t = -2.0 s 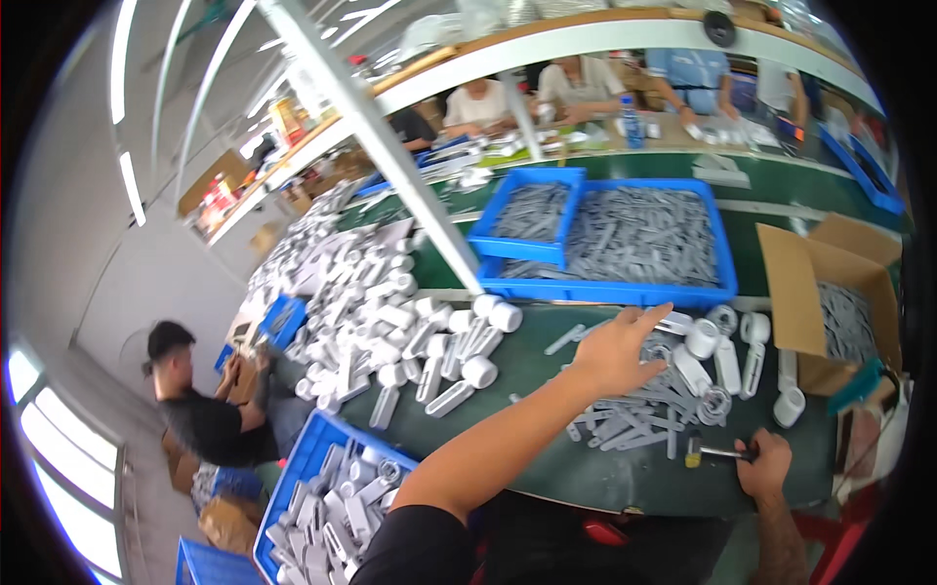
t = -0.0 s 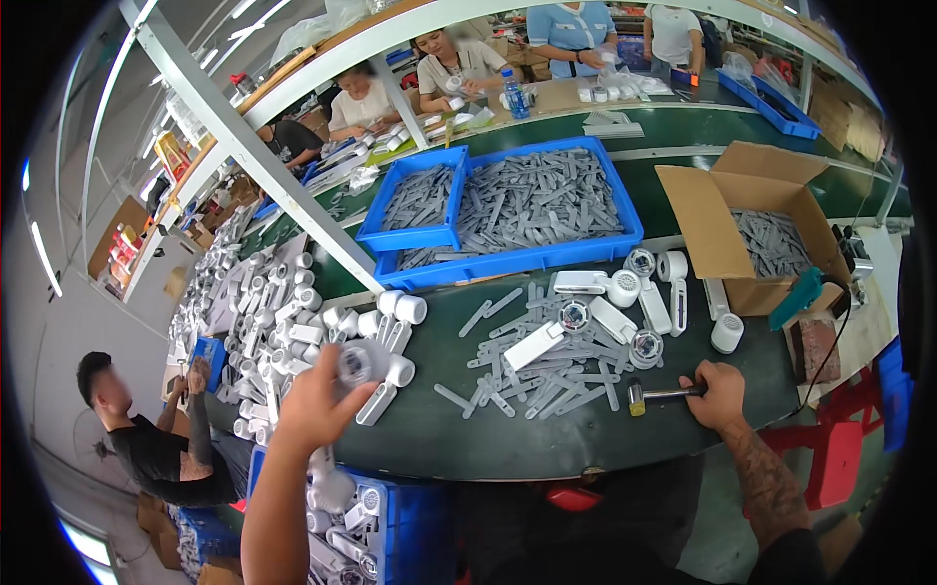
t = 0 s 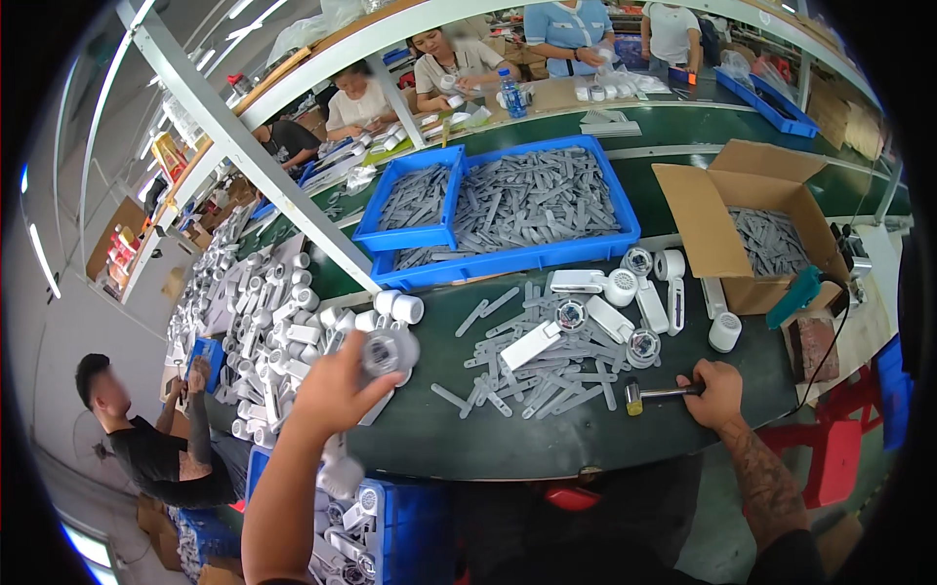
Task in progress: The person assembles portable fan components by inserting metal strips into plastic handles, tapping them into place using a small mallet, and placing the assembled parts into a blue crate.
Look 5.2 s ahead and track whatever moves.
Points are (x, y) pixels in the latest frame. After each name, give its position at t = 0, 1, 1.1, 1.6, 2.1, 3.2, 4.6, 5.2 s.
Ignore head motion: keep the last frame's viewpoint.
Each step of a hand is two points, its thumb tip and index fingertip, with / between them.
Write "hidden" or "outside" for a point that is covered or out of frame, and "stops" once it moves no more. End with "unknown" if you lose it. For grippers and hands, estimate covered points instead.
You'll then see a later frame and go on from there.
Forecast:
small yellow-headed mallet: (659, 393) (676, 387) (679, 379) (685, 368) (688, 355) (687, 360) (669, 363) (677, 365)
white handheld fan: (337, 458) (459, 329) stops
white handheld fan: (373, 363) (521, 290) stops
left hand: (390, 385)/(358, 358) (289, 389)/(278, 384) (260, 487)/(251, 489) (335, 492)/(291, 486) (349, 494)/(316, 479) (347, 494)/(293, 473) (329, 507)/(311, 486) (326, 497)/(319, 485)
right hand: (682, 380)/(701, 383) (697, 372)/(713, 376) (701, 362)/(715, 368) (704, 356)/(717, 359) (699, 357)/(708, 351) (699, 364)/(708, 355) (687, 358)/(704, 359) (701, 359)/(717, 363)

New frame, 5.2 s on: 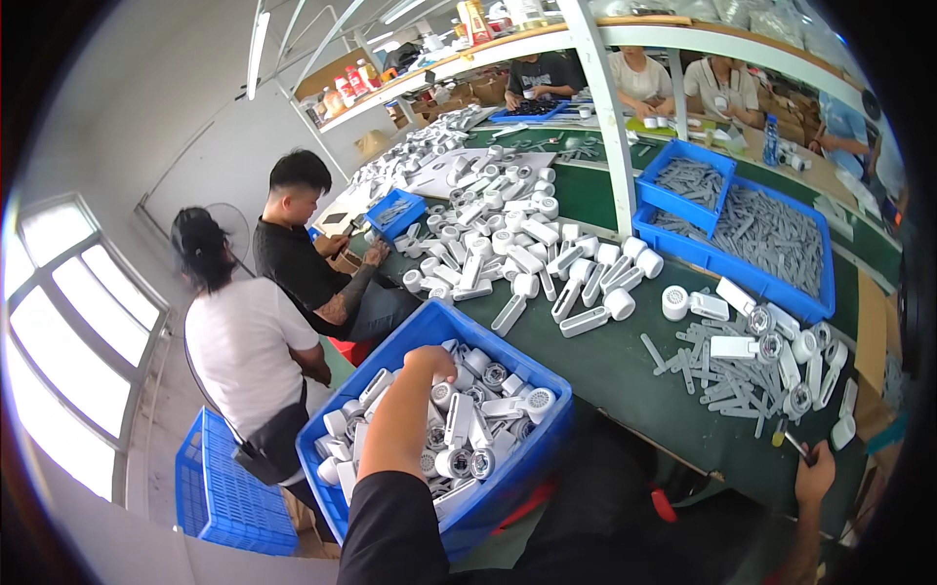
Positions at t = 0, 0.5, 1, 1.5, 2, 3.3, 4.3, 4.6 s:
small yellow-headed mallet: (792, 442) (789, 437) (787, 446) (779, 444) (775, 439) (786, 455) (722, 497) (743, 473)
white handheld fan: (694, 304) (694, 304) (694, 304) (694, 304) (694, 304) (687, 300) (722, 433) (746, 460)
bunch of white handheld fans: hidden hidden (409, 341) (597, 265) (795, 334) (834, 381) stops
left hand: (454, 382)/(450, 368) (454, 382)/(429, 370) (414, 357)/(407, 351) (592, 314)/(576, 281) (767, 371)/(785, 333) (656, 294)/(674, 283) (722, 458)/(723, 453) (715, 475)/(729, 464)
right hand: (808, 448)/(816, 460) (804, 440)/(813, 451) (801, 446)/(812, 458) (796, 445)/(807, 459) (795, 442)/(806, 457) (803, 445)/(809, 457) (707, 503)/(747, 462) (742, 481)/(770, 443)

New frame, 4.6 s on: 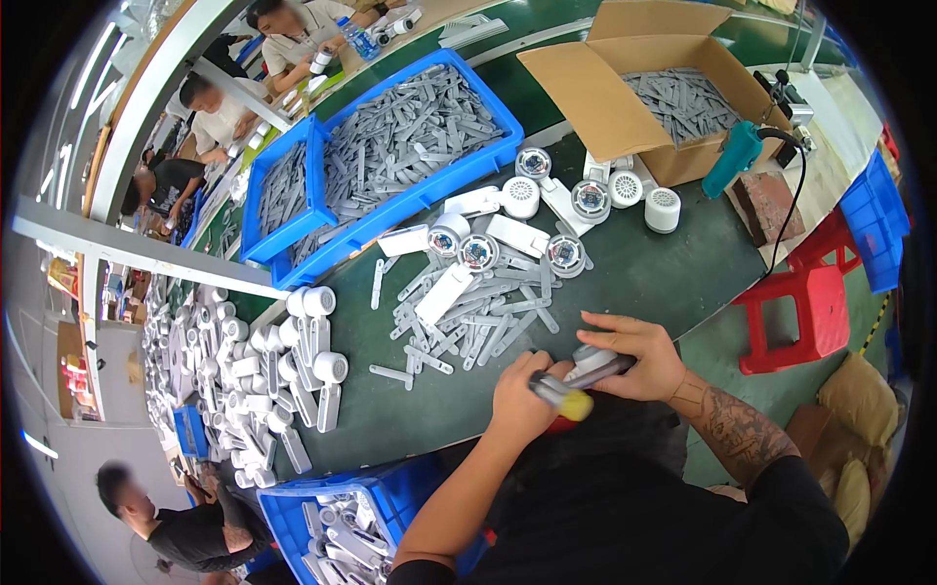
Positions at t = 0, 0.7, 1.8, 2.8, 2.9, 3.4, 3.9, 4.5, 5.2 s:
small yellow-headed mallet: (583, 382) (577, 344) (589, 340) (539, 330) (541, 330) (580, 339) (593, 364) (577, 377) (555, 377)
white handheld fan: (574, 367) (562, 353) (574, 365) (560, 347) stops
white handheld fan: (454, 281) (465, 263) (553, 336) (530, 320) stops
left hand: (567, 387)/(568, 370) (456, 289)/(438, 265) (556, 390)/(544, 369) (530, 369)/(533, 360) (542, 370)/(547, 357) (546, 369)/(546, 359) (545, 368)/(537, 358) (535, 383)/(523, 370) (540, 384)/(502, 361)
right hand: (592, 380)/(582, 333) (589, 349)/(583, 314) (602, 381)/(602, 323) (571, 364)/(553, 304) (572, 365)/(552, 305) (613, 360)/(605, 313) (640, 390)/(627, 361) (626, 399)/(610, 366) (608, 396)/(593, 368)

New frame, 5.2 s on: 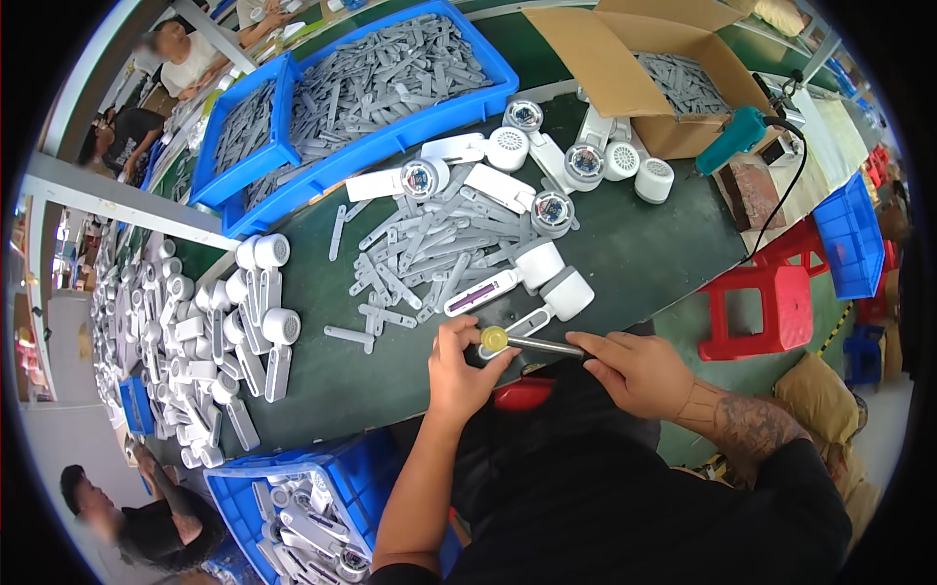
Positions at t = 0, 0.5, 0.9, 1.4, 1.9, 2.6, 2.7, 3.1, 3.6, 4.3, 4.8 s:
small yellow-headed mallet: (533, 344) (633, 260) (629, 276) (616, 278) (529, 247) (499, 254) (502, 253) (509, 255) (545, 292) (539, 292) (523, 315)
white handheld fan: (540, 314) (506, 346) (199, 371) (116, 289) hidden hidden hidden hidden hidden hidden hidden
gray strip: (515, 331) (478, 365) (203, 388) hidden hidden hidden hidden hidden hidden hidden hidden
left hand: (511, 352)/(471, 326) (470, 383)/(455, 365) (207, 386)/(196, 383) (255, 332)/(245, 323) (395, 252)/(393, 252) (495, 312)/(496, 299) (497, 310)/(497, 298) (492, 306)/(494, 294) (493, 307)/(486, 303) (485, 323)/(465, 303) (486, 329)/(468, 321)
right hand: (590, 365)/(574, 335) (657, 301)/(647, 276) (647, 312)/(644, 295) (613, 309)/(620, 279) (544, 281)/(545, 246) (530, 286)/(528, 255) (530, 287)/(529, 255) (533, 286)/(530, 255) (600, 324)/(580, 286) (592, 334)/(573, 290) (575, 345)/(554, 309)

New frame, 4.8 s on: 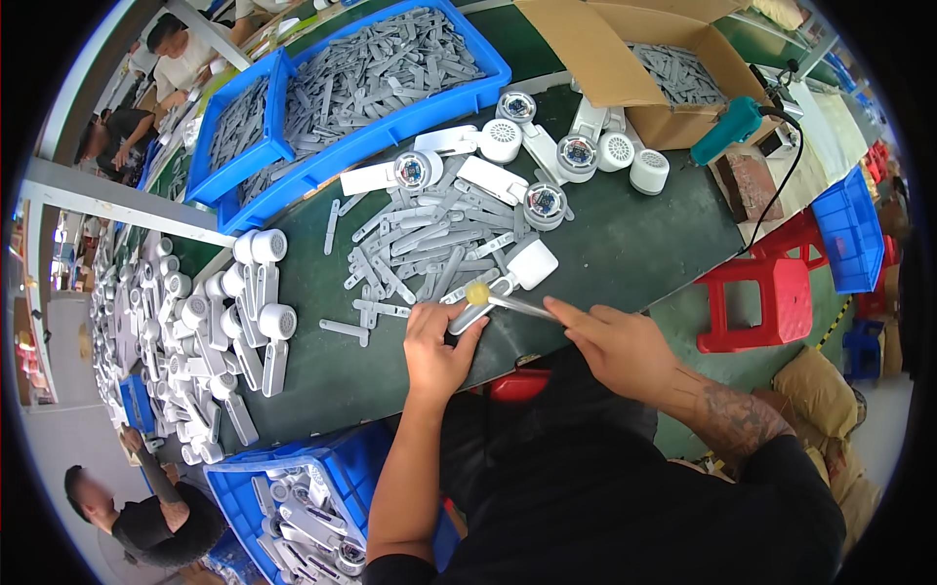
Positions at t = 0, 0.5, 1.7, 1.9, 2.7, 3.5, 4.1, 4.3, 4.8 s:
small yellow-headed mallet: (517, 306) (484, 319) (584, 230) (603, 233) (535, 151) (571, 213) (566, 214) (561, 214) (547, 203)
white handheld fan: (504, 285) (504, 279) (188, 366) (193, 345) (142, 257) hidden hidden hidden hidden
white handheld fan: (511, 190) (511, 190) (511, 190) (511, 190) (526, 194) (543, 302) (543, 300) (544, 298) (534, 282)
gray strip: (477, 307) (482, 296) (194, 385) hidden hidden hidden hidden hidden hidden
gray strip: hidden hidden hidden hidden hidden hidden (480, 198) (490, 201) (507, 296)
left hand: (481, 320)/(462, 311) (480, 319)/(433, 289) (198, 385)/(191, 389) (199, 363)/(185, 368) (359, 321)/(348, 303) (466, 261)/(476, 243) (472, 211)/(486, 199) (485, 213)/(495, 196) (510, 301)/(513, 283)
right hand: (569, 336)/(548, 299) (545, 347)/(518, 316) (611, 270)/(598, 248) (612, 281)/(610, 255) (537, 230)/(554, 199) (562, 292)/(582, 259) (559, 291)/(579, 262) (557, 291)/(575, 261) (545, 279)/(565, 248)

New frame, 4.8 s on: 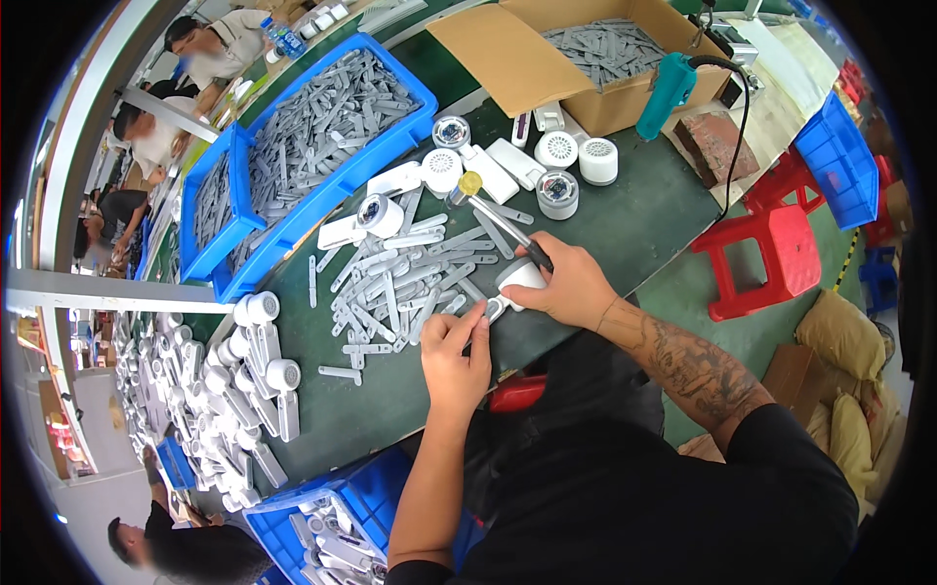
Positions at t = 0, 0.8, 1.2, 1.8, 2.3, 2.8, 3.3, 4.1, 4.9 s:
small yellow-headed mallet: (499, 221) (531, 300) (535, 292) (510, 320) (491, 346) (580, 239) (616, 258) (544, 257) (521, 267)
white handheld fan: (496, 303) (499, 305) (496, 309) (499, 308) (500, 306) (377, 360) (201, 428) hidden hidden
white handheld fan: (359, 225) (359, 225) (359, 225) (359, 225) (359, 225) (359, 225) (359, 225) (354, 230) (504, 329)
gray strip: (479, 319) (478, 328) (479, 328) (479, 331) (488, 319) (362, 377) hidden hidden hidden
left hand: (483, 323)/(482, 305) (485, 320)/(480, 317) (480, 341)/(462, 329) (488, 342)/(463, 328) (493, 337)/(439, 307) (355, 395)/(346, 380) (201, 444)/(204, 442) (349, 257)/(340, 229) (476, 359)/(479, 343)
right hand: (510, 296)/(529, 259) (585, 330)/(562, 295) (581, 333)/(554, 283) (565, 344)/(536, 310) (550, 361)/(515, 331) (606, 284)/(591, 255) (630, 303)/(625, 274) (562, 288)/(567, 270) (540, 342)/(533, 277)

